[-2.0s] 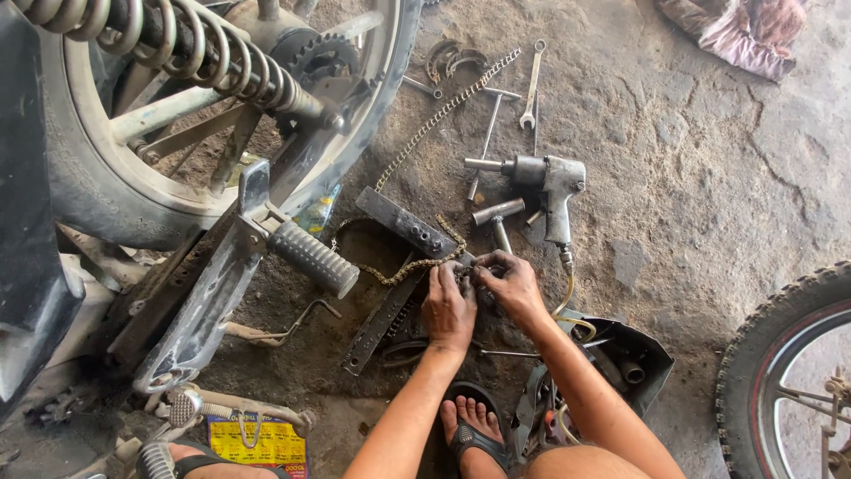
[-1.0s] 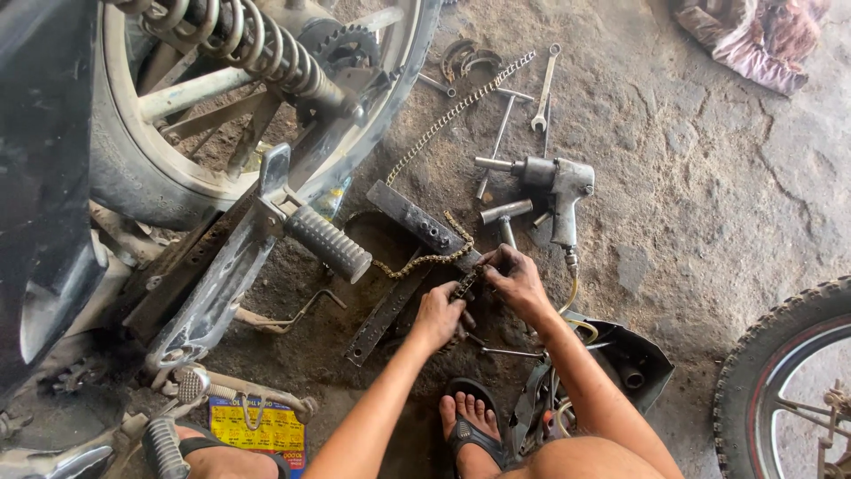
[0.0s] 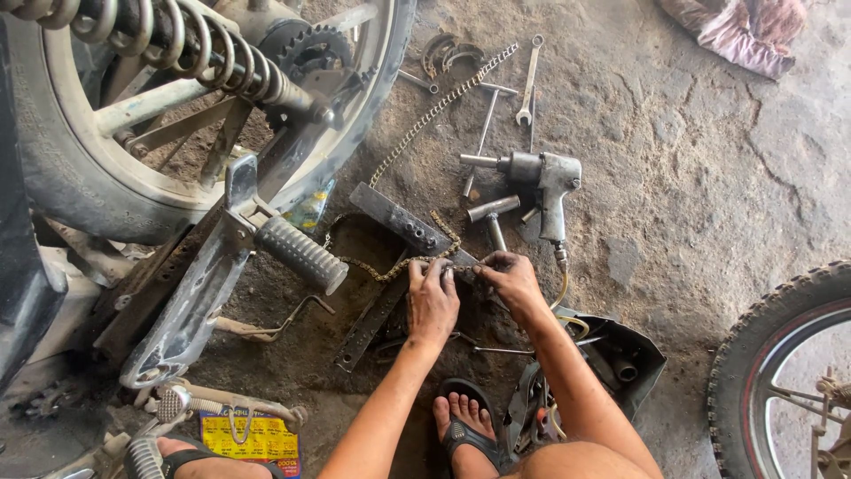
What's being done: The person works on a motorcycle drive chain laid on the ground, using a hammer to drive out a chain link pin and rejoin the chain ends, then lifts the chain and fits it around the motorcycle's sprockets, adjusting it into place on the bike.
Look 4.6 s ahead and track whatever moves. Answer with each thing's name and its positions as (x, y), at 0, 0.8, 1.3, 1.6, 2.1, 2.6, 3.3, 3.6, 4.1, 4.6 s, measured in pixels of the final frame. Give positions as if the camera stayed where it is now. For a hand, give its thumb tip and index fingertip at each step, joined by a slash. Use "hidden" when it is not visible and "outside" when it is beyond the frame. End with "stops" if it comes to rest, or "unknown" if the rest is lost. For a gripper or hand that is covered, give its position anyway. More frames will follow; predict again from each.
right hand: (477, 270)/(480, 269) (473, 263)/(473, 256) (470, 269)/(468, 253) (471, 269)/(462, 262) (459, 270)/(459, 262) (459, 271)/(454, 261) (466, 265)/(463, 255) (476, 280)/(466, 265) (474, 288)/(468, 270) (468, 277)/(475, 264)

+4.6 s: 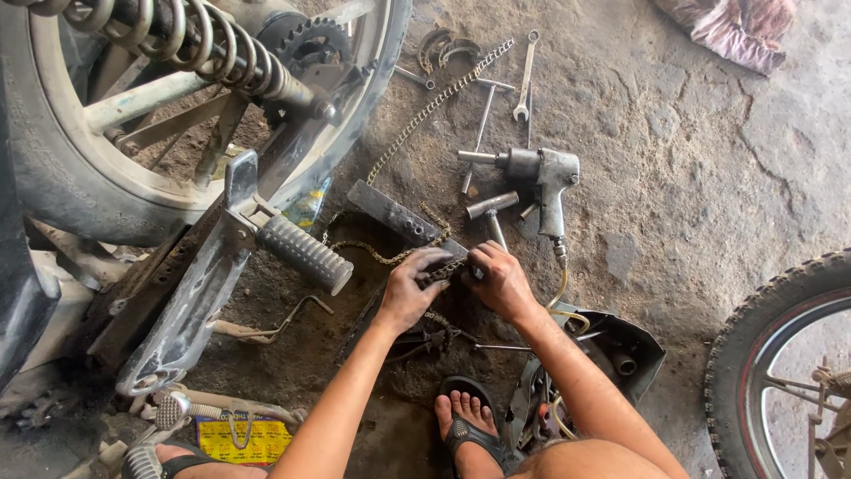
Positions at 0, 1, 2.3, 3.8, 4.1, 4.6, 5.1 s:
steel hammer with pipe handle: (497, 232) (497, 232) (497, 232) (510, 276) (499, 294) (502, 286) (504, 289)
small metal pin punch: (476, 271) (473, 263) (463, 253) (448, 257) stops
left hand: (450, 284)/(448, 253) (448, 267)/(455, 251) (458, 262)/(455, 251) stops
right hand: (465, 275)/(473, 262) (464, 268)/(474, 255) (470, 257)/(467, 250) (511, 293)/(513, 294) (498, 312)/(502, 297) (504, 305)/(510, 300) (502, 306)/(506, 291)

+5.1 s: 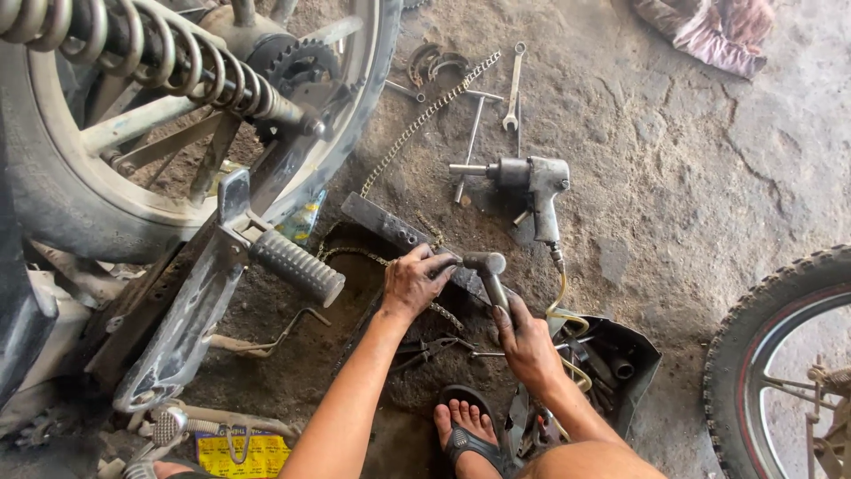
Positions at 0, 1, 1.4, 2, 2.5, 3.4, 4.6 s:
steel hammer with pipe handle: (499, 294) (490, 296) (489, 299) (492, 295) (492, 301) (509, 296) (501, 238)
left hand: (452, 268)/(449, 257) (453, 270)/(450, 259) (454, 275)/(451, 260) (451, 274)/(445, 261) (451, 274)/(434, 259) stops
right hand: (498, 311)/(502, 296) (491, 310)/(496, 300) (490, 314)/(496, 304) (492, 310)/(497, 297) (495, 318)/(500, 310) (507, 309)/(510, 314) (468, 271)/(468, 257)

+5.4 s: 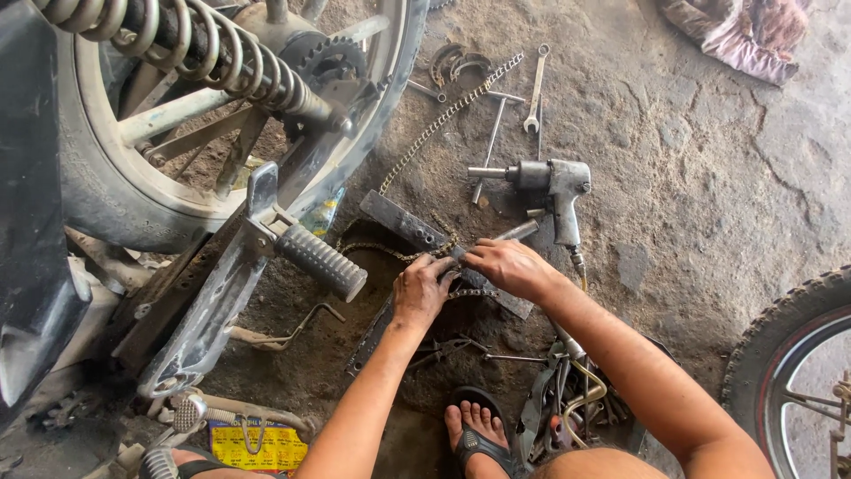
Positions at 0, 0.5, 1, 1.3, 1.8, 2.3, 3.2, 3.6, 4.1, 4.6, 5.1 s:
steel hammer with pipe handle: (516, 236) (516, 236) (516, 236) (516, 236) (519, 261) (536, 257) (497, 288) (500, 280) (507, 281) (499, 286) (540, 280)
right hand: (478, 263)/(468, 257) (480, 266)/(464, 261) (475, 268)/(472, 262) (476, 269)/(471, 260) (505, 256)/(517, 244) (528, 274)/(533, 273) (502, 301)/(510, 275) (503, 299)/(511, 274) (503, 301)/(509, 276) (505, 302)/(513, 280) (534, 293)/(542, 281)

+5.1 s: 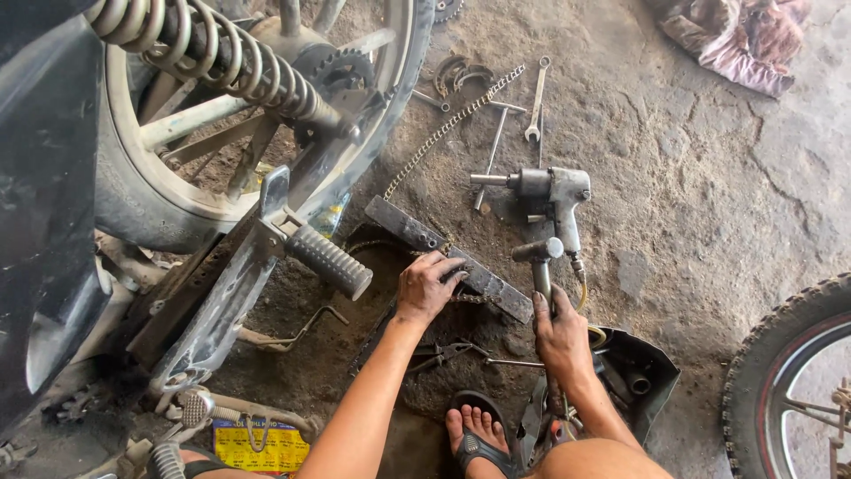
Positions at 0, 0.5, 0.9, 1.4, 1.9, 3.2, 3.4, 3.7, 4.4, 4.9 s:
long motorcycle drive chain: (396, 245) (399, 245) (410, 257) (410, 257) (410, 257) (425, 283) (426, 355) (404, 302) (392, 302) (533, 46)
steel hammer with pipe handle: (543, 283) (568, 275) (569, 305) stops
short piece of chain: hidden hidden (473, 312) (454, 331) (595, 333) (649, 288) stops
left hand: (464, 277)/(462, 261) (467, 281)/(462, 267) (464, 298)/(459, 289) (461, 347)/(456, 328) (558, 371)/(579, 313) (416, 294)/(405, 295) (458, 335)/(442, 324) (459, 258)/(448, 219) unknown
right hand: (537, 297)/(544, 286) (563, 294)/(578, 276) (514, 299)/(518, 277) (475, 345)/(470, 318) (641, 361)/(655, 330) (534, 339)/(535, 320) (498, 323)/(500, 281) (420, 289)/(409, 189) outside (483, 171)/(461, 116)

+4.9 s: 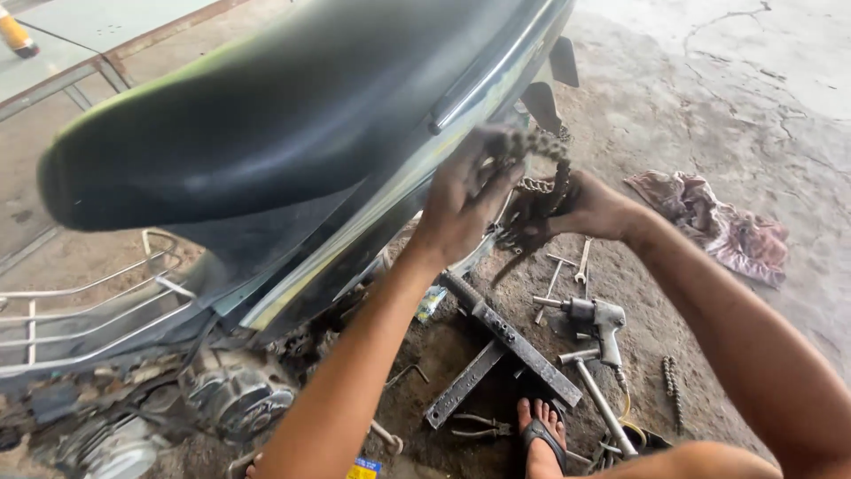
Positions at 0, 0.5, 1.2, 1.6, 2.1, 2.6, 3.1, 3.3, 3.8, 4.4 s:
long motorcycle drive chain: (553, 166) (489, 179) (480, 198) (446, 211) (449, 205) (444, 211) (433, 233) (420, 249) (382, 270) (372, 288)
left hand: (517, 172)/(521, 160) (428, 227)/(431, 229) (438, 211)/(420, 219) (407, 244)/(406, 257) (401, 242)/(413, 248) (420, 236)/(422, 261) (385, 284)/(383, 280) (361, 297)/(354, 300) (262, 357)/(241, 350) (196, 403)/(194, 381)
right hand: (534, 232)/(524, 211) (504, 173)/(498, 156) (460, 174)/(456, 164) (516, 179)/(511, 180) (534, 132)/(535, 130) (553, 140)/(548, 141) (488, 170)/(488, 172) (485, 184)/(476, 185) (472, 199)/(462, 192) (482, 204)/(473, 195)

